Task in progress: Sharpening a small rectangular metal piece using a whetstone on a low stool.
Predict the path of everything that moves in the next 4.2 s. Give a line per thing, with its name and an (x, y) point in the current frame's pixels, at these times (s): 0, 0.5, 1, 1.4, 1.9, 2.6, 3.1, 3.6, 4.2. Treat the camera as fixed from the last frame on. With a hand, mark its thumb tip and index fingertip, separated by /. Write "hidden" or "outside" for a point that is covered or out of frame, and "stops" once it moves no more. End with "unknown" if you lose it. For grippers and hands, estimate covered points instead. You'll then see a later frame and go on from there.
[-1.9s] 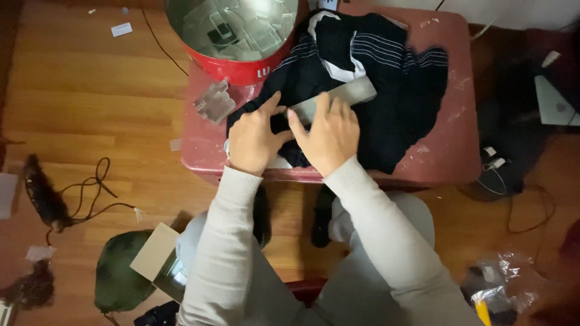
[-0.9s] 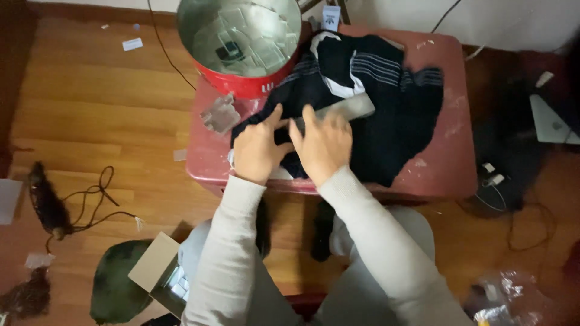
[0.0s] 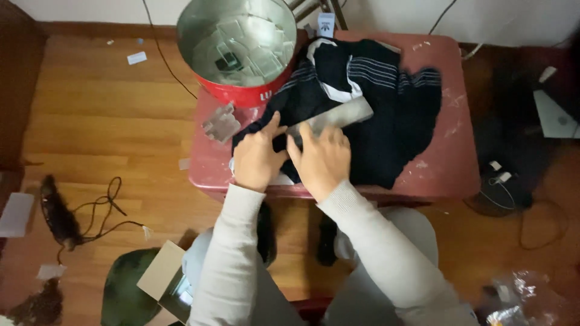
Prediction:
small clear rectangular glass piece: hidden hidden hidden hidden hidden (307, 145) (308, 145) (316, 137) (309, 141)
right hand: (289, 137)/(306, 128) (290, 131)/(305, 120) (293, 126)/(311, 117) (290, 138)/(309, 129) (289, 136)/(309, 131) (295, 146)/(316, 131) (295, 152)/(316, 140) (292, 145)/(312, 129) (298, 152)/(306, 136)

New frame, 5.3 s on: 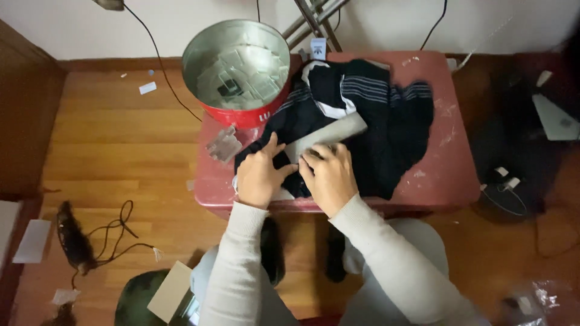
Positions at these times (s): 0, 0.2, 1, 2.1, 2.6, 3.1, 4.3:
small clear rectangular glass piece: (311, 155) (311, 154) (311, 153) (339, 126) (342, 128) stops
right hand: (299, 159)/(301, 157) (302, 154)/(304, 151) (297, 157)/(301, 152) (321, 134)/(323, 135) (329, 136)/(333, 141) (331, 134)/(332, 135) (330, 137)/(331, 136)

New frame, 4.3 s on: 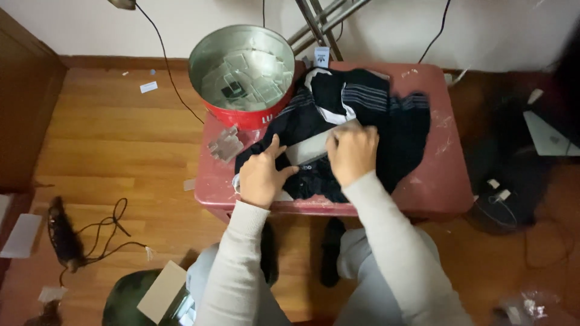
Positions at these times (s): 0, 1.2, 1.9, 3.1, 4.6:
small clear rectangular glass piece: (343, 129) (346, 133) (344, 125) (339, 124) (347, 113)
right hand: (329, 138)/(330, 137) (330, 140)/(334, 140) (328, 133)/(331, 133) (324, 130)/(327, 133) (369, 105)/(354, 104)

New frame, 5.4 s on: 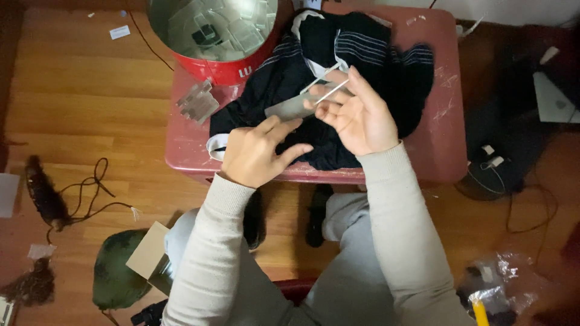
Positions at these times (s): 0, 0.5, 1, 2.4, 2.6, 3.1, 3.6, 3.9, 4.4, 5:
small clear rectangular glass piece: (324, 86) (338, 128) (331, 154) (345, 157) (318, 184) (333, 89) (333, 106) (323, 112) (311, 121) (302, 133)
left hand: (309, 146)/(301, 124) (298, 143)/(297, 137) (298, 140)/(296, 136) (303, 134)/(302, 129) (305, 133)/(304, 127) (289, 109)/(287, 91) (291, 113)/(292, 104) (291, 118)/(295, 114) (304, 127)/(305, 117) (299, 118)/(298, 108)
right hand: (355, 68)/(333, 75) (333, 138)/(336, 121) (322, 174)/(320, 163) (332, 171)/(333, 161) (313, 200)/(309, 187) (365, 76)/(333, 82) (356, 92)/(330, 100) (350, 97)/(322, 108) (329, 106)/(306, 118) (314, 112)/(298, 136)

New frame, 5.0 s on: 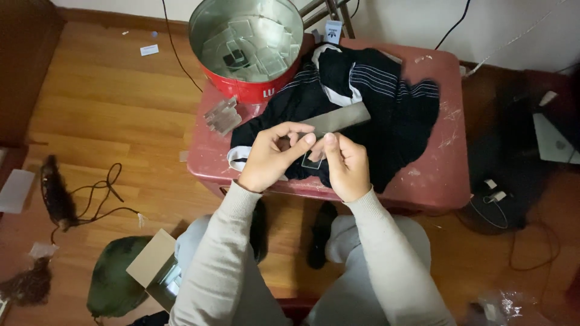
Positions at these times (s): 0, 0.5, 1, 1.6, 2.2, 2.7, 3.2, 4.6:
small clear rectangular glass piece: (315, 152) (319, 153) (314, 148) (317, 150) (306, 140) (307, 153) (333, 129) (327, 130)
left hand: (313, 139)/(312, 131) (317, 148)/(317, 136) (306, 141)/(311, 140) (311, 149)/(315, 133) (299, 142)/(300, 140) (300, 149)/(302, 150) (290, 127)/(287, 125) (301, 145)/(286, 125)
right hand: (328, 135)/(311, 154) (335, 133)/(318, 153) (322, 140)/(312, 154) (324, 137)/(313, 161) (294, 157)/(316, 117) (290, 165)/(310, 135) (323, 133)/(346, 124) (318, 132)/(340, 118)

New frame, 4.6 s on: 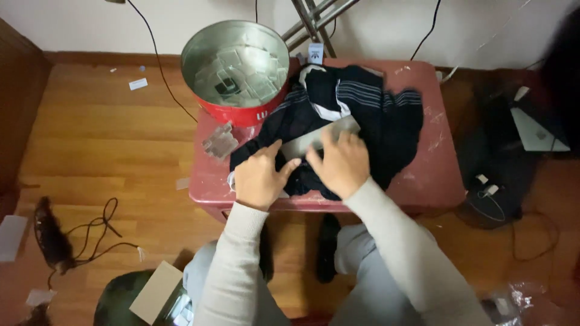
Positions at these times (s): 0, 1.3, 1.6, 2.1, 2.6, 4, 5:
small clear rectangular glass piece: (318, 145) (314, 142) (322, 135) (320, 139) (314, 143) (324, 132) (324, 133)
left hand: (294, 162)/(278, 144) (290, 166)/(277, 148) (291, 170)/(279, 149) (290, 172)/(278, 149) stops
right hand: (309, 147)/(329, 132) (304, 145)/(322, 127) (313, 136)/(331, 128) (310, 142)/(327, 130) (304, 146)/(322, 134) (314, 132)/(331, 123) (315, 134)/(331, 127)

